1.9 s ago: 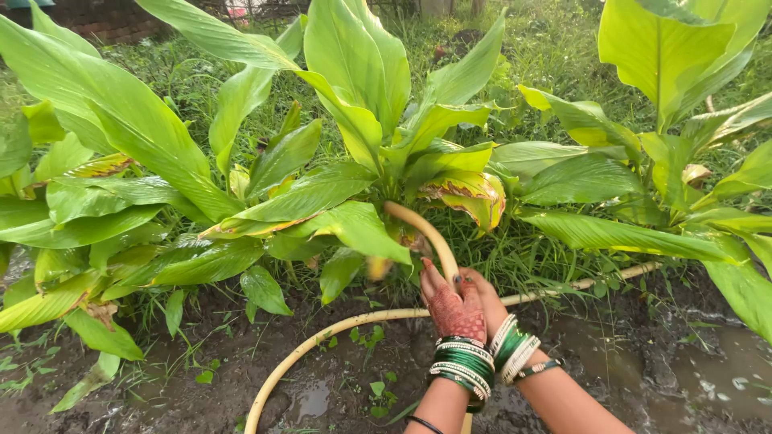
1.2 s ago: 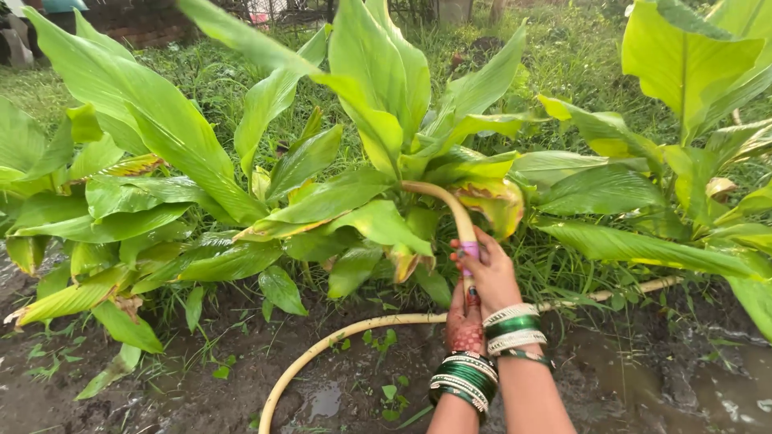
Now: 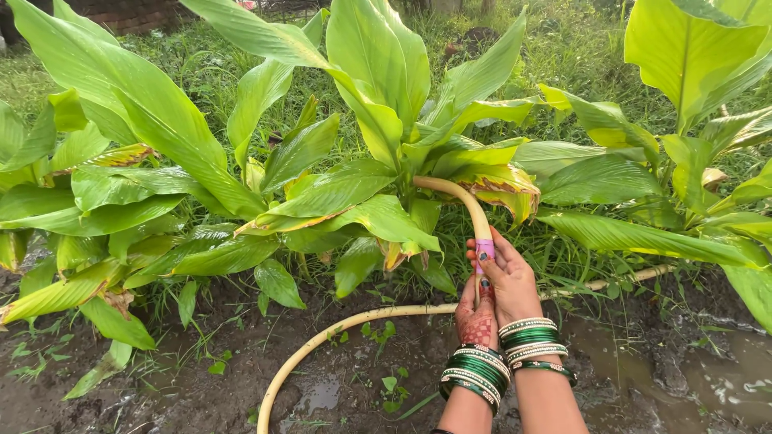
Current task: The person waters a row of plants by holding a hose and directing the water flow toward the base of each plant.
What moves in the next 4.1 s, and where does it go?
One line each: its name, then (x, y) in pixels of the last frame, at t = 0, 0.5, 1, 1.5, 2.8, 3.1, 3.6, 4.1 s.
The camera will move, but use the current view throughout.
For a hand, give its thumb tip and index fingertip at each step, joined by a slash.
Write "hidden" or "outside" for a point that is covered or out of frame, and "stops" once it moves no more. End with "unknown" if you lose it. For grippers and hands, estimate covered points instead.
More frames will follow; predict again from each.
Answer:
yellow garden hose with pink tape: (484, 239) (486, 238) (484, 238) (485, 239) (503, 240) (506, 241) (511, 242) (611, 287)
left hand: (486, 281)/(483, 268) (490, 281)/(482, 267) (488, 280)/(479, 266) (489, 280)/(479, 266) (497, 280)/(488, 260) (498, 277)/(490, 258) (508, 283)/(497, 265) (603, 339)/(585, 288)
right hand: (480, 258)/(485, 228) (483, 258)/(489, 230) (482, 259)/(488, 230) (483, 259)/(487, 231) (498, 259)/(509, 230) (500, 263)/(512, 233) (517, 252)/(510, 242) (613, 258)/(593, 254)

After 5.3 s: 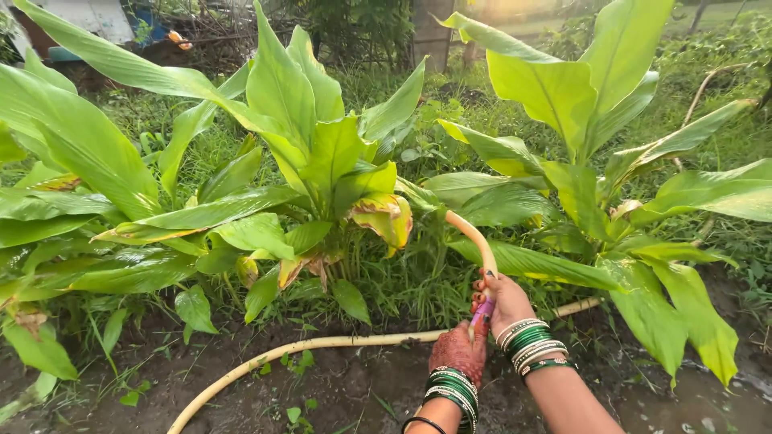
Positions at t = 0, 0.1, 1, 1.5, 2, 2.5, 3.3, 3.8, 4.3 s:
yellow garden hose with pink tape: (490, 270) (491, 267) (484, 263) (486, 263) (487, 257) (488, 255) (485, 250) stops
left hand: (486, 317)/(468, 326) (485, 313)/(468, 324) (481, 306)/(464, 320) (484, 306)/(466, 316) (485, 302)/(468, 312) (485, 300)/(469, 314) (480, 295)/(464, 309) stops
right hand: (489, 272)/(482, 273) (491, 270)/(483, 268) (483, 263)/(477, 262) (485, 262)/(478, 261) (487, 257)/(481, 258) (486, 255)/(481, 255) (484, 251)/(478, 251) stops

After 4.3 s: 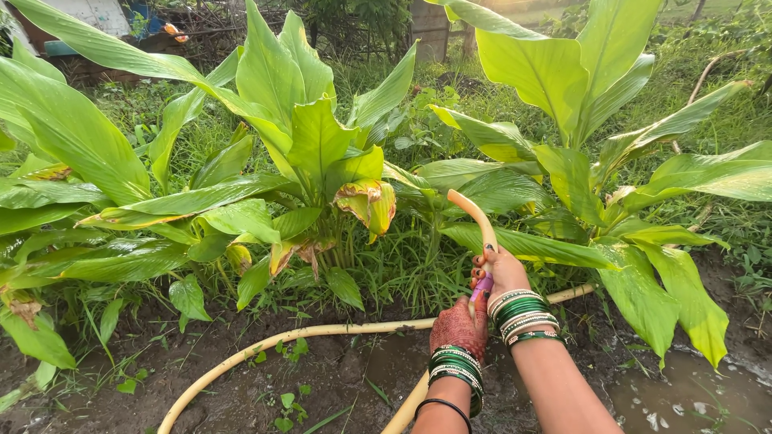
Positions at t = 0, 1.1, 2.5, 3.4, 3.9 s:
yellow garden hose with pink tape: (490, 246) (573, 241) (655, 262) (642, 264) (642, 261)
left hand: (483, 295)/(468, 307) (571, 292)/(556, 292) (648, 337)/(633, 286) (630, 336)/(619, 292) (623, 333)/(615, 289)
right hand: (488, 246)/(483, 247) (574, 215)/(569, 226) (650, 234)/(642, 235) (647, 235)/(636, 234) (648, 230)/(644, 224)

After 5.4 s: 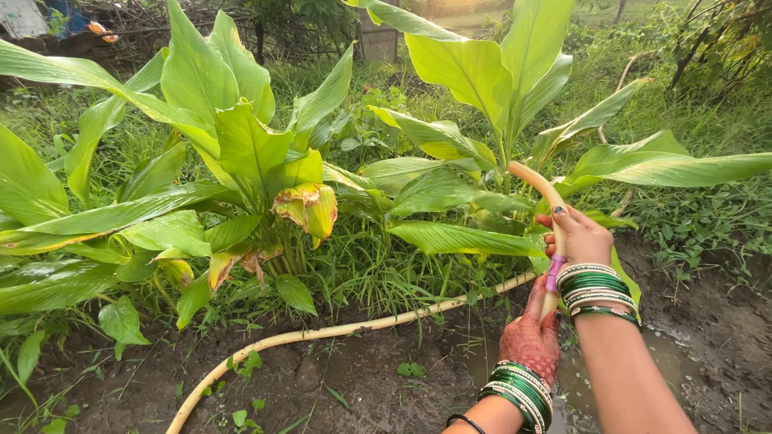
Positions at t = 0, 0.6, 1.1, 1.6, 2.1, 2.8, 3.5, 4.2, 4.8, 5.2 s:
yellow garden hose with pink tape: (561, 246) (575, 260) (580, 262) (586, 268) (586, 268) (585, 269) (580, 268) (578, 272) stops
left hand: (555, 316)/(543, 271) (559, 319)/(552, 282) (560, 322)/(554, 284) (564, 329)/(558, 286) (566, 327)/(561, 286) (565, 327)/(560, 287) (564, 331)/(553, 297) (563, 331)/(553, 321) (567, 357)/(548, 325) (564, 361)/(548, 332)
right hand: (558, 209)/(556, 202) (575, 224)/(561, 228) (587, 221)/(572, 228) (608, 223)/(591, 234) (612, 227)/(594, 236) (613, 229)/(593, 239) (605, 222)/(587, 234) (595, 221)/(581, 235) (595, 220)/(582, 237) (600, 222)/(587, 238)

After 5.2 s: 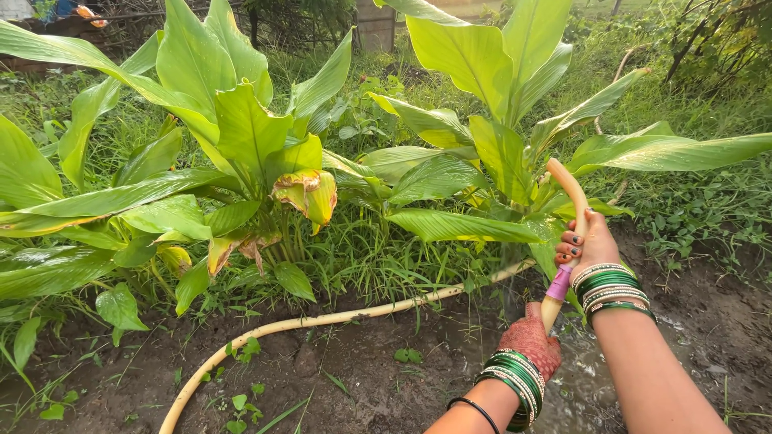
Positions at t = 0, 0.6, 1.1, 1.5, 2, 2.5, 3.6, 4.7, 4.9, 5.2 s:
yellow garden hose with pink tape: (568, 262) (555, 248) (493, 231) (440, 207) (410, 210) (433, 217) (396, 206) (373, 218) (375, 218) (384, 217)
left hand: (550, 343)/(536, 317) (540, 322)/(521, 271) (486, 284)/(478, 251) (439, 271)/(427, 234) (418, 260)/(404, 234) (438, 263)/(426, 243) (414, 253)/(397, 239) (376, 235)/(374, 237) (380, 230)/(375, 238) (389, 227)/(390, 237)
right hand: (589, 209)/(576, 225) (564, 214)/(555, 216) (489, 244)/(491, 225) (438, 229)/(448, 190) (408, 231)/(415, 197) (435, 227)/(428, 223) (398, 218)/(392, 193) (378, 232)/(378, 207) (383, 231)/(380, 206) (390, 231)/(390, 205)

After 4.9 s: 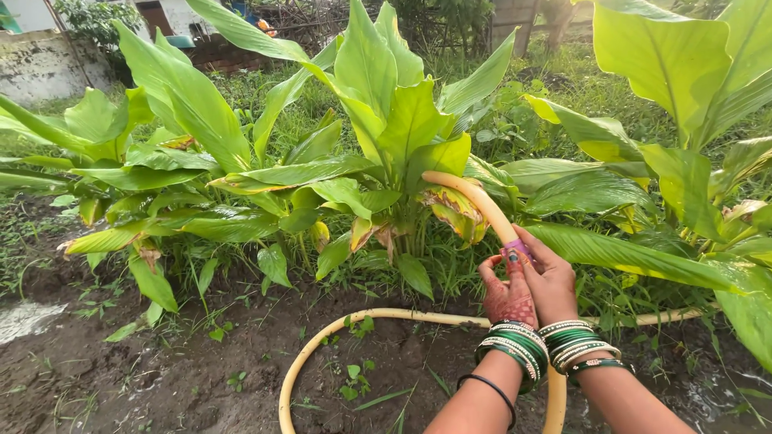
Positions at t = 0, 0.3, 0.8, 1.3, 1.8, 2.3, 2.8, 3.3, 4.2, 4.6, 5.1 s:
yellow garden hose with pink tape: (510, 240) (519, 240) (516, 242) (511, 245) (507, 249) (504, 249) (491, 256) (413, 276) (344, 243) (350, 239) (359, 265)
left hand: (515, 255)/(505, 261) (524, 252)/(520, 262) (528, 249)/(496, 237) (521, 251)/(505, 243) (521, 256)/(504, 252) (516, 254)/(504, 254) (504, 261)/(491, 258) (421, 276)/(420, 277) (363, 250)/(342, 242) (362, 268)/(356, 249) (378, 284)/(358, 263)
right hand: (517, 255)/(518, 228) (525, 256)/(528, 229) (521, 257)/(524, 231) (516, 260)/(519, 234) (511, 266)/(513, 237) (509, 266)/(511, 237) (501, 272)/(498, 246) (433, 308)/(424, 273) (363, 276)/(366, 249) (357, 265)/(366, 247) (369, 301)/(374, 282)

